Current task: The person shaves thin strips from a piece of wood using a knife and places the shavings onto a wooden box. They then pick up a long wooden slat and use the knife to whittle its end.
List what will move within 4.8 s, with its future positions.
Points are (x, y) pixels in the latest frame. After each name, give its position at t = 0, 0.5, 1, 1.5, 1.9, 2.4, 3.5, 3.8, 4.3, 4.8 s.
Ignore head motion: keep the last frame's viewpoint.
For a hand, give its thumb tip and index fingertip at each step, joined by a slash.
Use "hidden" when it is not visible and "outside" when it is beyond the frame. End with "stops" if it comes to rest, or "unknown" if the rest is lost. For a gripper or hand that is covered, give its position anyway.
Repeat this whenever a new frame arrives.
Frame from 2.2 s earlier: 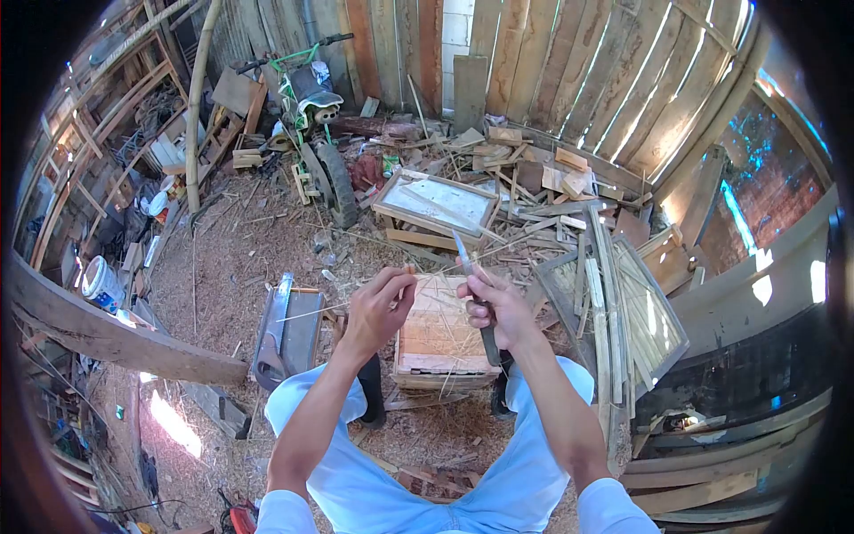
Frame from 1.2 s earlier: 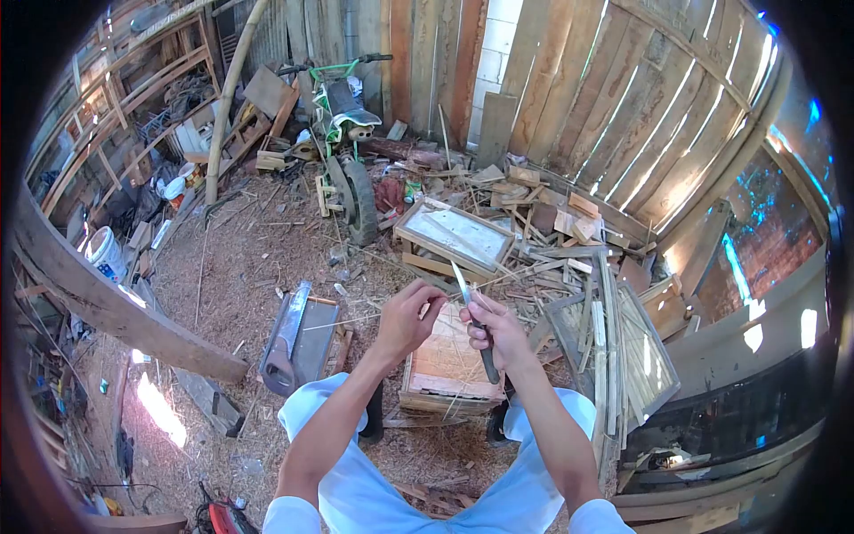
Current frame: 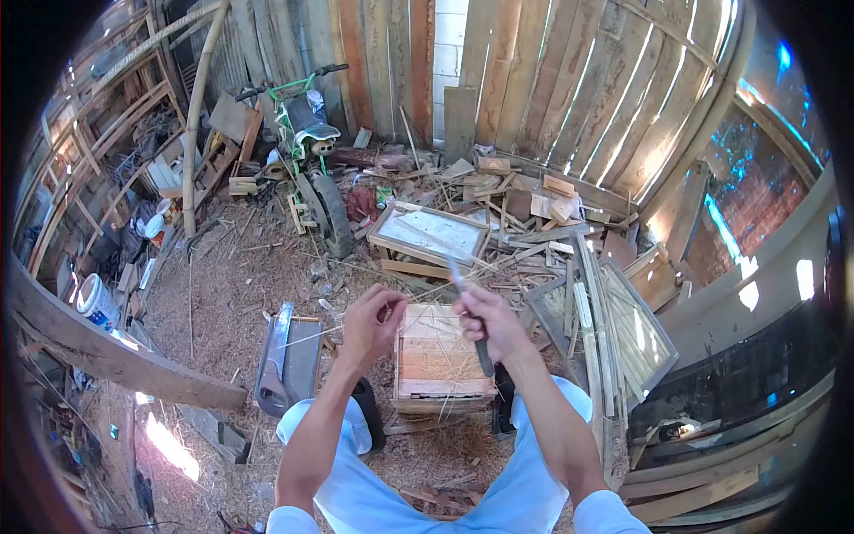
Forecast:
knife with dark handle: (471, 315) (475, 312) (493, 298) (513, 299) (449, 327) (483, 307) (455, 325) (463, 324) (509, 301) (529, 291)
thin wooden strip: (411, 299) (419, 304) (407, 305) (395, 299) (417, 307) (413, 309) (419, 310) (423, 311) (411, 317) (395, 305)
left hand: (402, 300)/(400, 296) (412, 308)/(409, 304) (400, 310)/(398, 306) (389, 302)/(386, 300) (415, 308)/(411, 306) (412, 312)/(408, 310) (416, 314)/(413, 312) (421, 317)/(418, 314) (406, 320)/(404, 317) (390, 307)/(388, 306)
right hand: (468, 292)/(457, 278) (469, 295)/(458, 286) (492, 278)/(483, 269) (511, 280)/(504, 269) (441, 314)/(430, 302) (480, 288)/(469, 276) (448, 310)/(436, 299) (455, 307)/(443, 303) (506, 278)/(496, 270) (528, 275)/(522, 263)

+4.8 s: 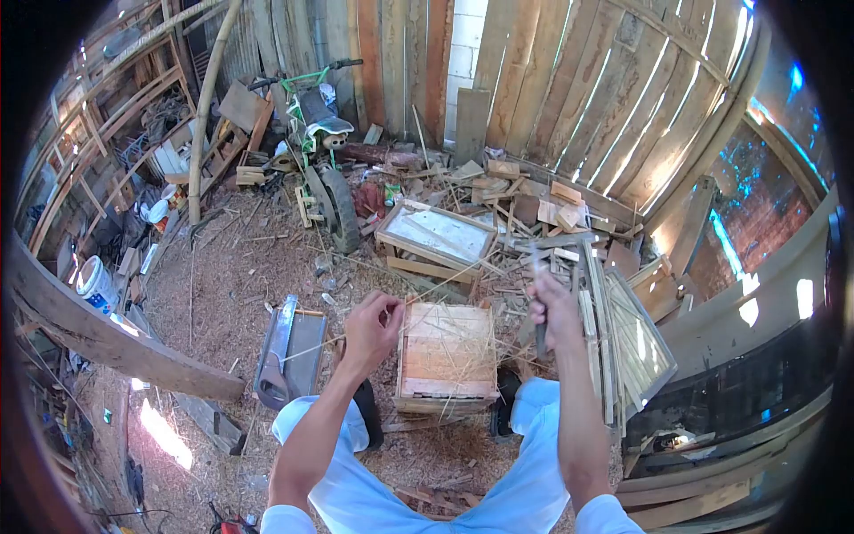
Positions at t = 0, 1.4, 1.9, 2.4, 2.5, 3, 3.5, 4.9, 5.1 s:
knife with dark handle: (539, 296) (516, 296) (462, 325) (499, 311) (477, 323) (472, 329) (520, 301) (486, 318) (517, 301)
thin wooden strip: (407, 303) (430, 312) (434, 312) (427, 312) (431, 313) (438, 315) (427, 315) stops
left hand: (402, 305)/(399, 304) (427, 315)/(422, 312) (431, 315)/(428, 310) (422, 316)/(419, 313) (426, 316)/(423, 311) (434, 318)/(432, 313) (421, 321)/(417, 316) stops
right hand: (539, 280)/(534, 268) (515, 277)/(504, 269) (458, 311)/(445, 309) (498, 290)/(486, 283) (475, 304)/(463, 303) (466, 311)/(460, 316) (518, 282)/(507, 273) (478, 303)/(468, 295) (519, 282)/(508, 273)

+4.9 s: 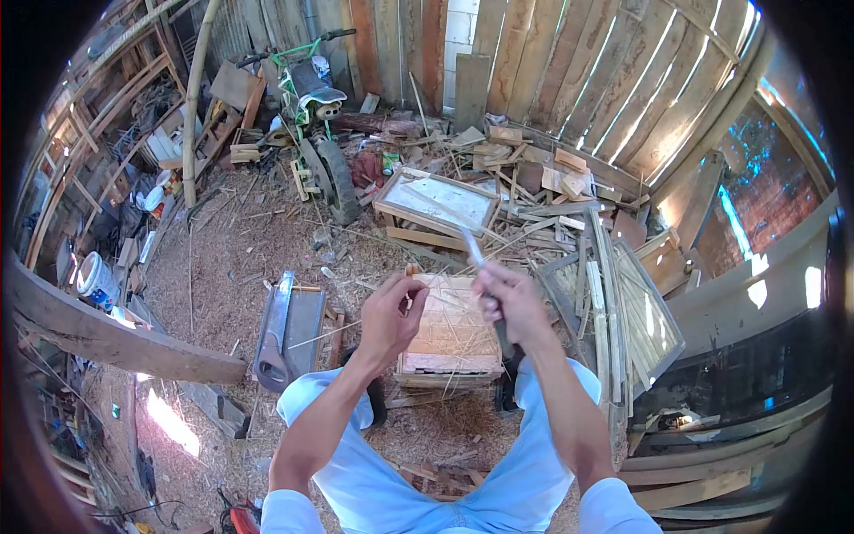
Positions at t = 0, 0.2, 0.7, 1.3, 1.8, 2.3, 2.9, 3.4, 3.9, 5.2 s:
knife with dark handle: (490, 291) (523, 273) (493, 293) (462, 309) (461, 311) (501, 284) (541, 267) (467, 304) (505, 278) (475, 300)
thin wooden strip: (430, 287) (428, 293) (420, 287) (439, 294) (439, 295) (437, 299) (432, 301) (433, 288) (431, 295) (381, 253)
left hand: (427, 291)/(423, 287) (421, 294)/(418, 292) (413, 286)/(411, 283) (431, 293)/(434, 295) (434, 291)/(438, 297) (431, 297)/(433, 305) (428, 302)/(427, 306) (428, 288)/(431, 292) (425, 295)/(428, 300) (368, 241)/(368, 239)
right hand: (480, 275)/(469, 267) (525, 252)/(513, 243) (488, 280)/(478, 269) (457, 298)/(443, 295) (455, 299)/(439, 288) (495, 265)/(483, 262) (540, 248)/(528, 235) (460, 290)/(450, 274) (500, 263)/(488, 258) (462, 311)/(464, 304)

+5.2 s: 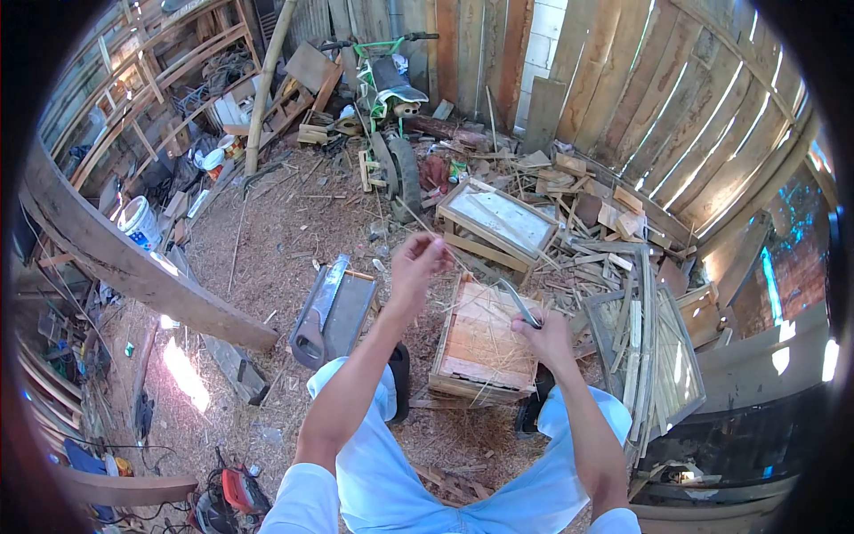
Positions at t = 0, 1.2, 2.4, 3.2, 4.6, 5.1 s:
knife with dark handle: (528, 315) (531, 314) (588, 296) (579, 311) (561, 407) (544, 416)
thin wooden strip: (451, 254) (448, 241) (415, 260) (498, 303) (603, 340) (621, 326)
left hand: (442, 240)/(442, 238) (467, 259)/(466, 255) (310, 232)/(310, 232) (453, 301)/(459, 291) (479, 425)/(482, 420) (482, 411)/(489, 405)
right hand: (515, 323)/(518, 317) (520, 316)/(519, 319) (581, 300)/(577, 296) (579, 293)/(576, 263) (563, 406)/(545, 393) (551, 414)/(538, 373)

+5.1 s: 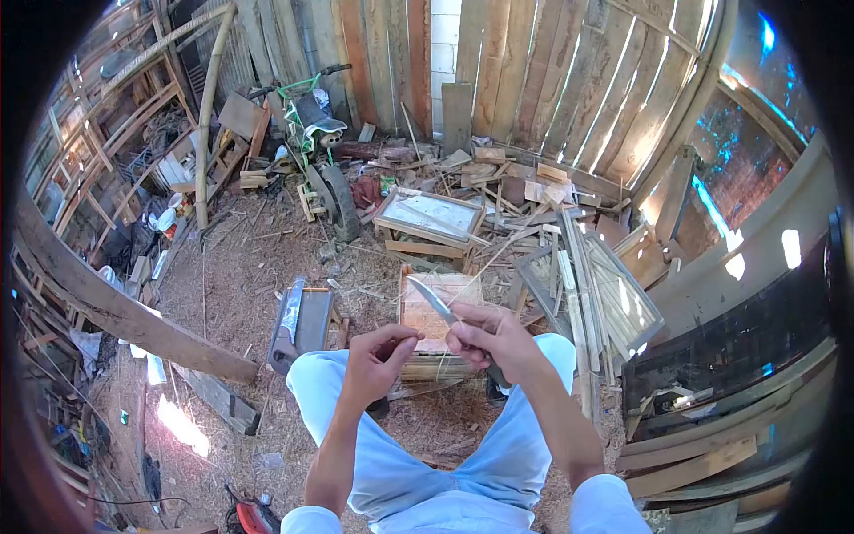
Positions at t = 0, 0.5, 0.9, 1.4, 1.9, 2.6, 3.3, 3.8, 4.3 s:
knife with dark handle: (459, 328) (460, 321) (518, 275) (551, 244) (588, 238) (488, 282) (566, 231) (499, 276) (497, 258)
thin wooden strip: (504, 248) (498, 235) (502, 253) (482, 251) (411, 215) (480, 253) (442, 259) (413, 264) (416, 236)
left hand: (412, 340)/(418, 335) (414, 337)/(416, 331) (390, 343)/(393, 339) (365, 328)/(369, 327) (344, 316)/(346, 315) (381, 322)/(381, 316) (328, 296)/(329, 291) (348, 265)/(349, 259) (360, 235)/(366, 231)
right hand: (460, 322)/(446, 298) (458, 316)/(442, 299) (517, 266)/(503, 247) (550, 231)/(536, 224) (584, 220)/(580, 202) (486, 268)/(477, 254) (561, 226)/(558, 210) (484, 270)/(483, 264) (486, 258)/(486, 253)

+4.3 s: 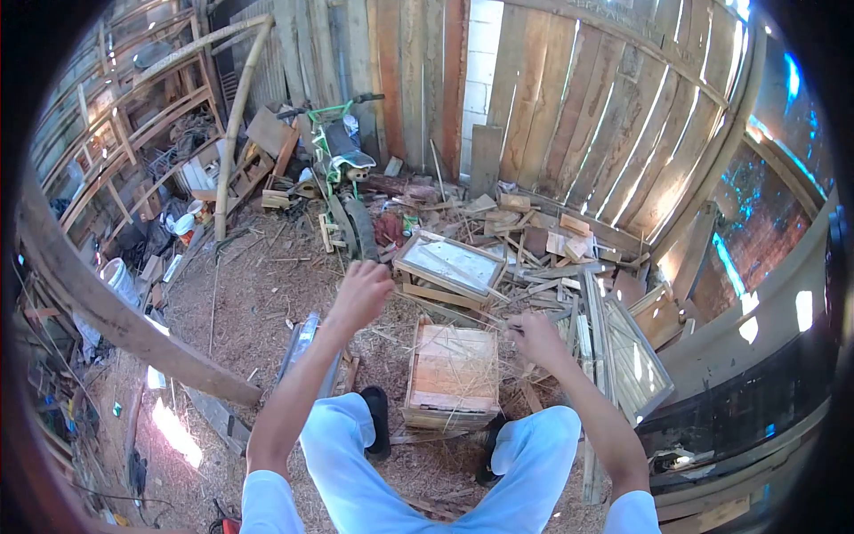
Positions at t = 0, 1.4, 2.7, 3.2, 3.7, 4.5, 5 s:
knife with dark handle: (520, 330) (498, 310) (622, 376) (621, 382) (644, 398) (639, 398) (639, 385)
long wooden slat: (599, 334) (599, 334) (599, 334) (603, 358) (618, 355) (617, 360) (631, 306)
left hand: (383, 292)/(390, 289) (465, 296)/(468, 295) (592, 362)/(587, 336) (589, 363)/(596, 354) (597, 365)/(608, 358) (601, 374)/(608, 370) (641, 328)/(645, 321)
right hand: (509, 329)/(509, 323) (498, 306)/(495, 296) (612, 378)/(629, 367) (618, 391)/(629, 368) (644, 393)/(646, 388) (631, 399)/(629, 400) (630, 383)/(630, 383)

